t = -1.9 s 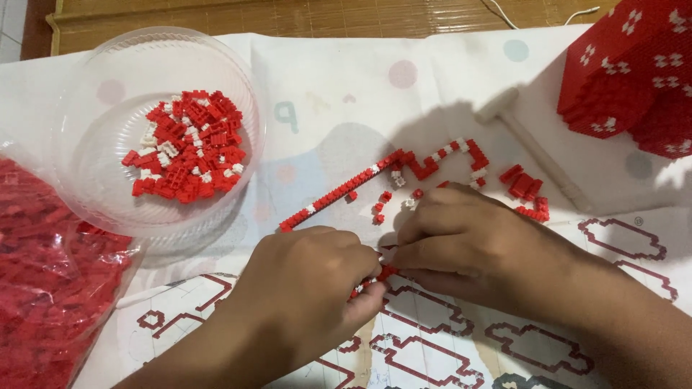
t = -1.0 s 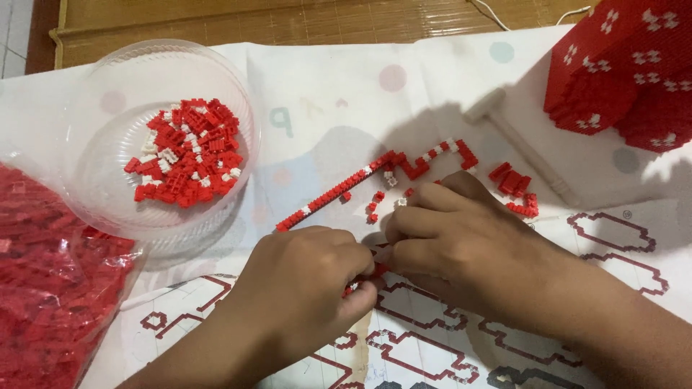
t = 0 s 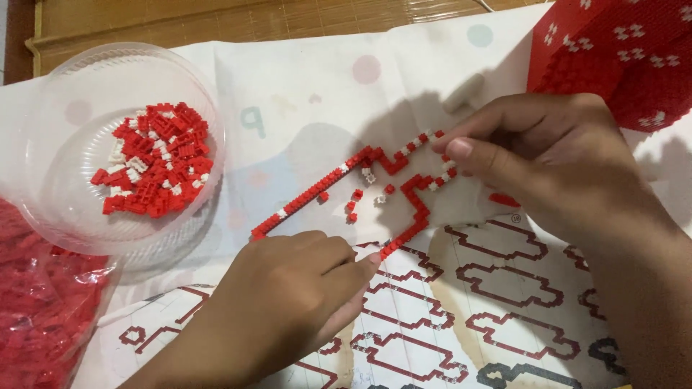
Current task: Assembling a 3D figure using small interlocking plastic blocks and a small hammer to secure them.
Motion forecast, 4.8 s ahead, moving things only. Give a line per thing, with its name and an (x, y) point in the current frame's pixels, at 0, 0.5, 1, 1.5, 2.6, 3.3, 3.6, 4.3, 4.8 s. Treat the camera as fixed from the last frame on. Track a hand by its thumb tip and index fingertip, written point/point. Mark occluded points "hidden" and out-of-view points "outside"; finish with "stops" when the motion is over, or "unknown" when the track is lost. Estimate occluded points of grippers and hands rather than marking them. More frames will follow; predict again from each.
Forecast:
red and white block outline assembly: (330, 179) (328, 181) (331, 186) (332, 186) (332, 199) (330, 201) stops
long red block: hidden hidden hidden hidden hidden (426, 292) (416, 298) (382, 283) (380, 283)
left hand: (368, 270)/(354, 277) (363, 274)/(342, 287) (355, 266)/(366, 264) (318, 236)/(326, 238) (348, 298)/(323, 308) (359, 305)/(331, 303) (362, 295)/(340, 296) stops
right hand: (450, 148)/(445, 143) (431, 160)/(420, 160) (422, 214)/(411, 199) (423, 217)/(410, 202) (480, 165)/(477, 161) (433, 312)/(434, 293) (423, 299)/(437, 297) (395, 286)/(385, 280) (393, 280)/(381, 280)

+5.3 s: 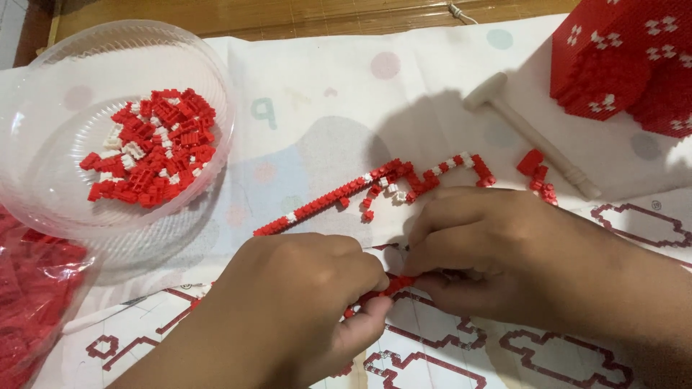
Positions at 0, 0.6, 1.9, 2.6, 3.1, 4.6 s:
small white plastic hammer: (524, 129) (524, 129) (509, 104) (457, 249) (455, 237) (539, 150)
red and white block outline assembly: (341, 193) (339, 193) (330, 191) (330, 190) (332, 189) (360, 190)
long red block: (401, 282) (396, 283) (380, 279) (380, 278) (381, 277) (412, 266)
left hand: (377, 298)/(353, 301) (370, 299)/(358, 301) (372, 284)/(344, 296) (370, 286)/(346, 294) (374, 286)/(353, 292) (382, 300)/(352, 305)
right hand: (409, 274)/(408, 280) (415, 284)/(439, 292) (528, 117)/(542, 120) (481, 234)/(459, 217) (488, 230)/(462, 211) (439, 273)/(425, 266)

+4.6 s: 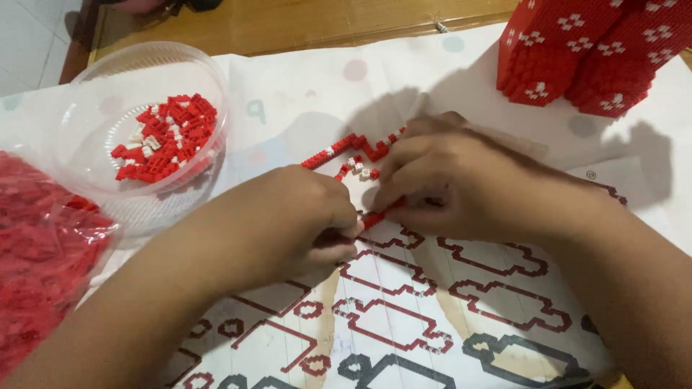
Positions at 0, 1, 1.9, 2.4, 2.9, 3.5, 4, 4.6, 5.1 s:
red and white block outline assembly: (322, 157) (313, 145) (313, 145) (313, 145) (313, 145) (313, 145) (313, 145) (313, 145) (309, 160)
long red block: (369, 220) (346, 225) (346, 225) (346, 225) (346, 225) (346, 225) hidden hidden (347, 235)
tiny red block: (337, 189) (337, 189) hidden hidden hidden hidden (377, 226) (374, 207) (391, 218)
left hand: (347, 252)/(322, 255) (291, 172)/(290, 176) (308, 197)/(307, 202) (329, 194)/(338, 174) (347, 189)/(357, 196) (352, 195)/(368, 200) (366, 217)/(364, 224) (358, 203)/(363, 208) (360, 234)/(346, 236)
right hand: (388, 223)/(376, 216) (433, 91)/(427, 76) (405, 116)/(403, 105) (351, 185)/(346, 164) (354, 187)/(352, 175) (355, 191)/(352, 175) (356, 217)/(358, 194) (357, 202)/(359, 181) (387, 222)/(390, 211)

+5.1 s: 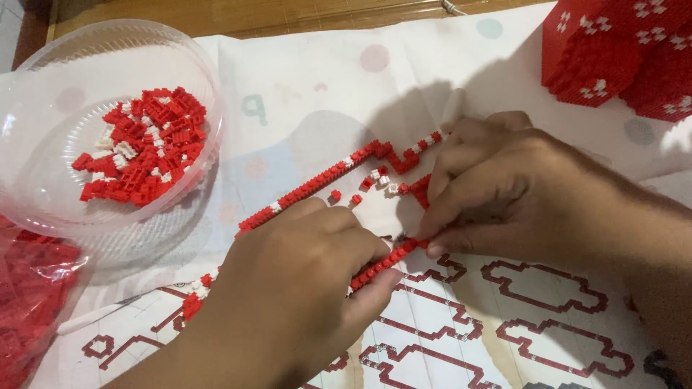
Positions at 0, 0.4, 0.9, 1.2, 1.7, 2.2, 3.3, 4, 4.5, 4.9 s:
tiny red block: (421, 242) (414, 244) (412, 243) (412, 242) (411, 244) (406, 247) hidden hidden hidden hidden
tiny white block: hidden hidden hidden hidden hidden hidden hidden (402, 231) (419, 266) (439, 232)
left hand: (391, 270)/(372, 270) (393, 272)/(371, 270) (390, 275)/(367, 274) (389, 275)/(367, 274) (388, 274)/(370, 270) (382, 274)/(375, 268) (307, 243)/(284, 257) (368, 267)/(411, 243) (408, 278)/(415, 271) (350, 201)/(345, 211)
right hand: (425, 256)/(430, 244) (414, 261)/(412, 244) (412, 256)/(410, 242) (418, 255)/(413, 242) (412, 244)/(421, 246) (411, 244)/(408, 250) (433, 169)/(431, 149) (418, 253)/(398, 221) (421, 286)/(419, 266) (440, 253)/(444, 235)

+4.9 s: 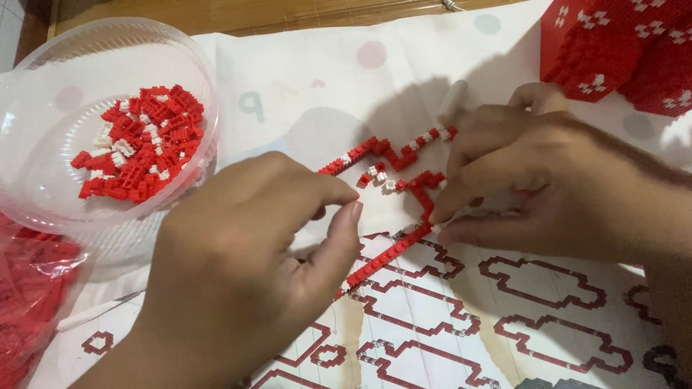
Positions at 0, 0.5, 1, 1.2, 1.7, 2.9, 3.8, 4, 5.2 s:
red and white block outline assembly: (331, 169) (331, 169) (321, 179) (322, 179) (321, 179) (321, 179) (321, 178) (321, 179) (332, 170)
tiny white block: (437, 228) (453, 245) (433, 241) (424, 239) (418, 241) hidden hidden hidden hidden
left hand: (347, 197)/(342, 207) (379, 257)/(364, 241) (367, 270)/(353, 277) (366, 273)/(352, 280) (374, 274)/(363, 273) (374, 274)/(360, 276) (372, 273)/(366, 272) (373, 275)/(365, 272) (326, 208)/(329, 194)
right hand: (438, 249)/(442, 231) (462, 265)/(456, 247) (443, 244)/(443, 246) (428, 247)/(427, 235) (418, 242)/(420, 238) (417, 245)/(413, 235) (415, 250)/(433, 253) (413, 248)/(430, 248) (405, 251)/(419, 240)

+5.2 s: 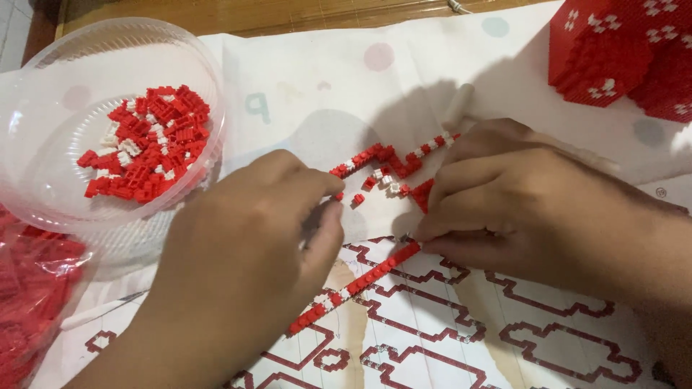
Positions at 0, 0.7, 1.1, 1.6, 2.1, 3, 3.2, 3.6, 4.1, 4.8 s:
small white plastic hammer: (463, 108) (463, 108) (463, 108) (463, 108) (463, 108) (463, 108) (463, 108) (463, 108) (463, 108) (504, 124)
red and white block outline assembly: (339, 172) (342, 169) (342, 169) (342, 169) (336, 173) (325, 181) stops
tiny red block: (357, 200) (404, 247) (421, 264) (445, 289) (435, 232) stops
left hand: (332, 210)/(336, 195) (391, 213)/(402, 217) (415, 274)/(422, 263) (410, 282)/(416, 298) (416, 266)/(401, 240) (404, 267)/(367, 272) (404, 267)/(370, 270) (404, 267)/(367, 272) (394, 263)/(364, 277) (398, 264)/(365, 279)
right hand: (411, 254)/(426, 243) (431, 264)/(409, 229) (434, 281)/(429, 270) (451, 301)/(438, 276) (437, 243)/(437, 233) (430, 254)/(429, 237) (431, 254)/(430, 237) (434, 252)/(431, 238) (432, 246)/(438, 243) (518, 123)/(527, 92)

